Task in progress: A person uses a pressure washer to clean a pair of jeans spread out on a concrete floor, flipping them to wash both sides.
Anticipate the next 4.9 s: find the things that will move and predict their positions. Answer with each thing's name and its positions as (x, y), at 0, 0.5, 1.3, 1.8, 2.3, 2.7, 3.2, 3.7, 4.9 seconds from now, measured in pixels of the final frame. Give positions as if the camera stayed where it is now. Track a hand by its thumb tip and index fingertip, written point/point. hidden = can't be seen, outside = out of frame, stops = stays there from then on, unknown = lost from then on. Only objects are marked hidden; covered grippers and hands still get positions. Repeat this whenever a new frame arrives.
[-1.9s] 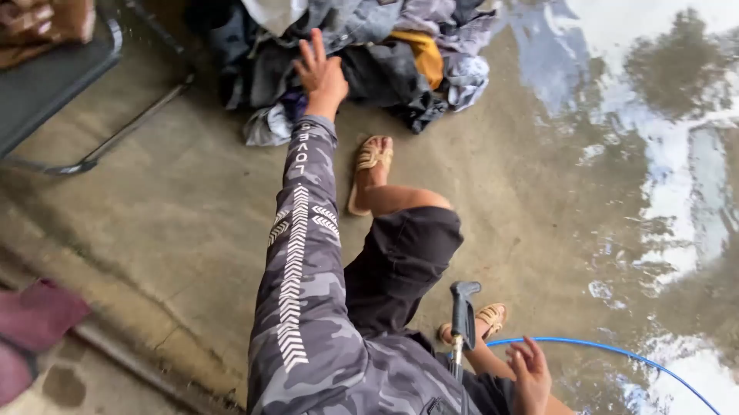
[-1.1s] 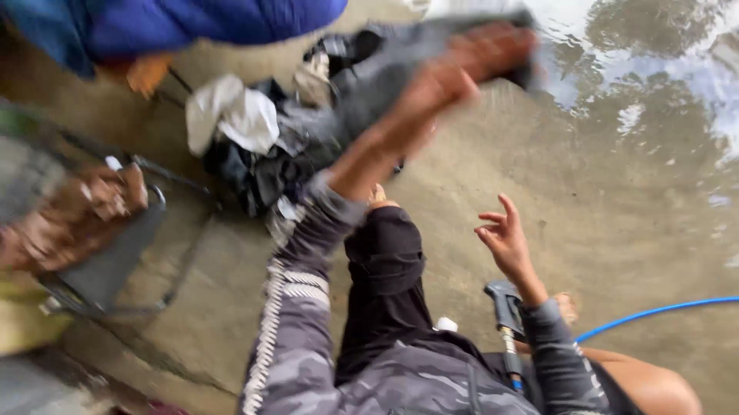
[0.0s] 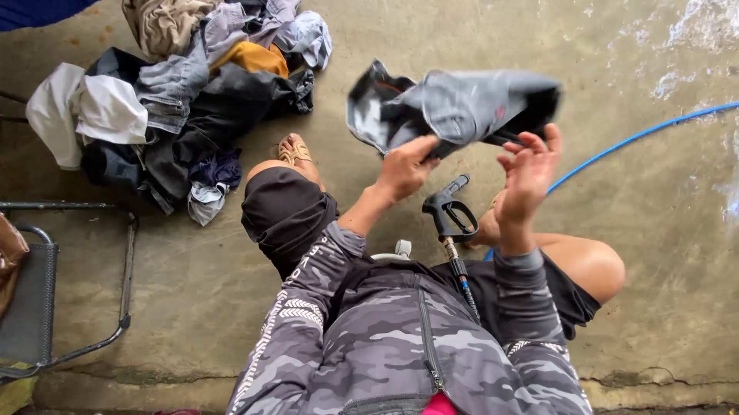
faded dark denim shorts: (453, 110) (409, 186) (440, 196) (452, 156) (483, 42) (412, 127) stops
black pressure washer gun: (446, 210) (446, 210) (446, 210) (446, 210) (446, 210) (446, 210) (446, 210) (446, 210) (571, 198)
left hand: (440, 163)/(441, 141) (432, 261)/(444, 253) (378, 213)/(371, 206) (359, 149)/(357, 123) (334, 34)/outside (351, 177)/(342, 157) (379, 118)/(363, 95) (408, 119)/(396, 98) (454, 195)/(462, 193)
right hand: (528, 149)/(553, 131) (441, 240)/(440, 234) (495, 206)/(507, 203) (574, 168)/(559, 149) (638, 60)/(648, 28) (478, 187)/(489, 169) (454, 115)/(470, 99) (450, 125)/(463, 107) (559, 248)/(586, 208)

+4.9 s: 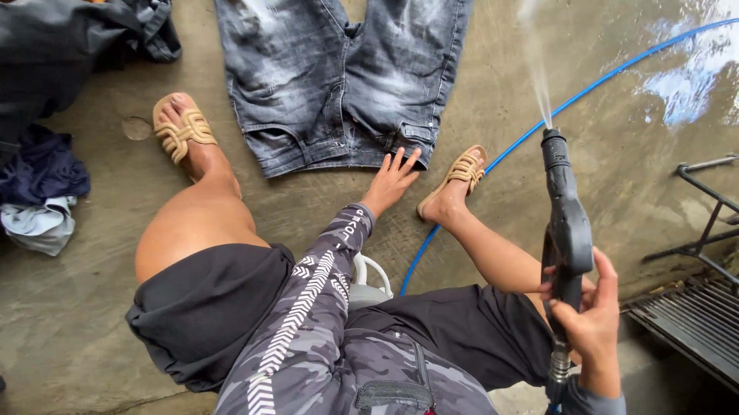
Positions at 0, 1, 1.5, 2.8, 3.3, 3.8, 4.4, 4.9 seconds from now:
black pressure washer gun: (568, 231) (483, 240) (470, 387) outside outside outside outside outside
left hand: (408, 176)/(417, 172) (396, 194)/(398, 186) (389, 221)/(385, 221) (348, 186)/(355, 178) (430, 184)/(439, 204) (452, 185)/(451, 199) (454, 183)/(451, 197) (453, 199)/(460, 198)
right hand: (551, 302)/(587, 251) (512, 276)/(505, 276) (500, 277)/(492, 264) (524, 265)/(525, 243) (514, 314)/(506, 306) (519, 335)/(508, 318) (523, 338)/(509, 329) (540, 309)/(545, 289)

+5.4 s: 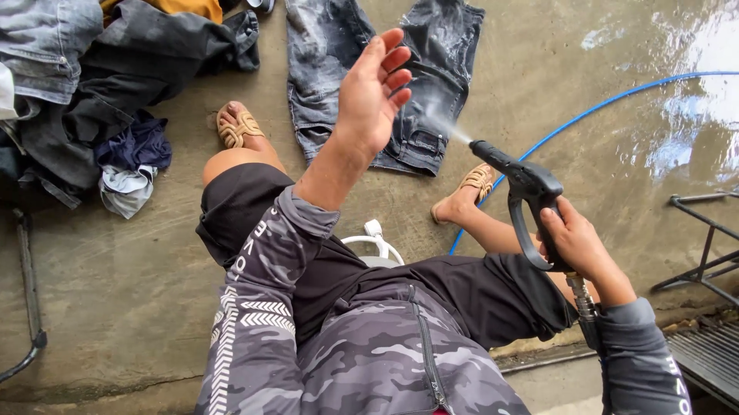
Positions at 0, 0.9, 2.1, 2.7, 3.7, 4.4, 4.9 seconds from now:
black pressure washer gun: (529, 184) (537, 151) (496, 180) (485, 214) (434, 224) (434, 215) (481, 191)
left hand: (377, 43)/(399, 36) (363, 21)/(385, 7) (350, 19)/(372, 9) (349, 21)/(369, 19) (315, 26)/(337, 23) (314, 26)/(336, 22) (361, 66)/(369, 70)
right hand: (547, 212)/(539, 210) (549, 168)/(547, 178) (510, 204)/(508, 204) (502, 236)/(501, 224) (458, 253)/(454, 232) (458, 245)/(459, 234) (498, 219)/(494, 211)

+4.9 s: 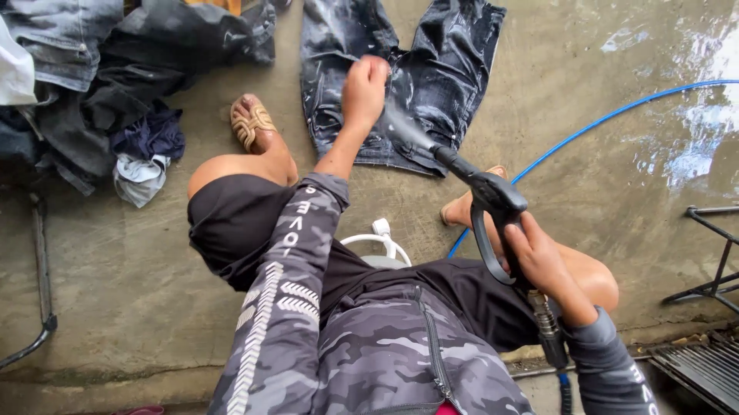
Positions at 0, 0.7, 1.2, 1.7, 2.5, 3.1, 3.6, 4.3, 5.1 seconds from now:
black pressure washer gun: (494, 198) (529, 192) (566, 171) (570, 179) (500, 193) (484, 192) (468, 208) (457, 203) (456, 223)
left hand: (378, 66)/(386, 70) (389, 126)/(398, 123) (396, 132)/(397, 136) (401, 175)/(407, 153) (394, 172)/(396, 172) (382, 185)/(391, 167) (372, 185)/(376, 171) (339, 164)/(347, 163) (372, 200)/(372, 194)
right hand: (511, 228)/(506, 219) (543, 223)/(534, 232) (574, 207)/(560, 210) (583, 204)/(570, 211) (514, 226)/(508, 226) (497, 226)/(490, 217) (484, 242)/(476, 233) (473, 236)/(465, 234) (473, 252)/(469, 254)

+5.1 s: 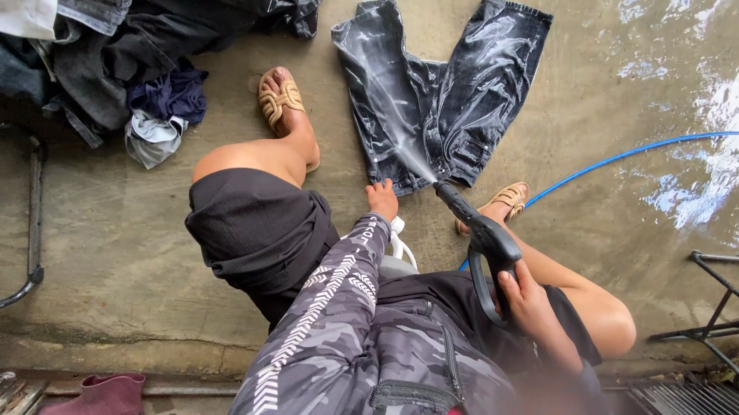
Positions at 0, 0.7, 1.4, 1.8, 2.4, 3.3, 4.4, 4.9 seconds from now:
black pressure washer gun: (488, 240) (473, 253) (499, 218) (516, 188) (552, 155) (598, 147) (497, 201) (484, 221)
left hand: (389, 197)/(389, 190) (388, 211)/(389, 194) (400, 174)/(401, 171) (420, 164)/(409, 152) (346, 31)/(348, 11) unknown
right hand: (503, 274)/(497, 274) (488, 286)/(487, 286) (508, 254)/(504, 250) (527, 225)/(519, 224) (567, 191)/(547, 186) (608, 187)/(587, 190) (504, 238)/(503, 224) (492, 236)/(492, 227)

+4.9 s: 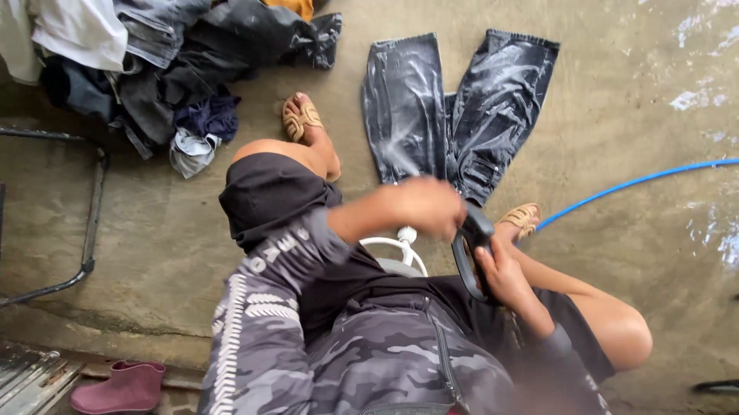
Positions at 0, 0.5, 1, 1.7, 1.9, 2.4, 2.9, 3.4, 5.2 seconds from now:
black pressure washer gun: (473, 234) (488, 191) (514, 135) (532, 153) (542, 189) (609, 190) (617, 170) (615, 129) (512, 196)
left hand: (451, 232)/(453, 225) outside outside outside outside outside outside outside unknown
right hand: (479, 249)/(483, 241) (498, 224)/(492, 213) (519, 164)/(523, 154) (532, 184)/(538, 183) (547, 210)/(545, 211) (608, 215)/(602, 218) (623, 188)/(616, 195) (613, 147)/(611, 150) (454, 191)/(466, 201)

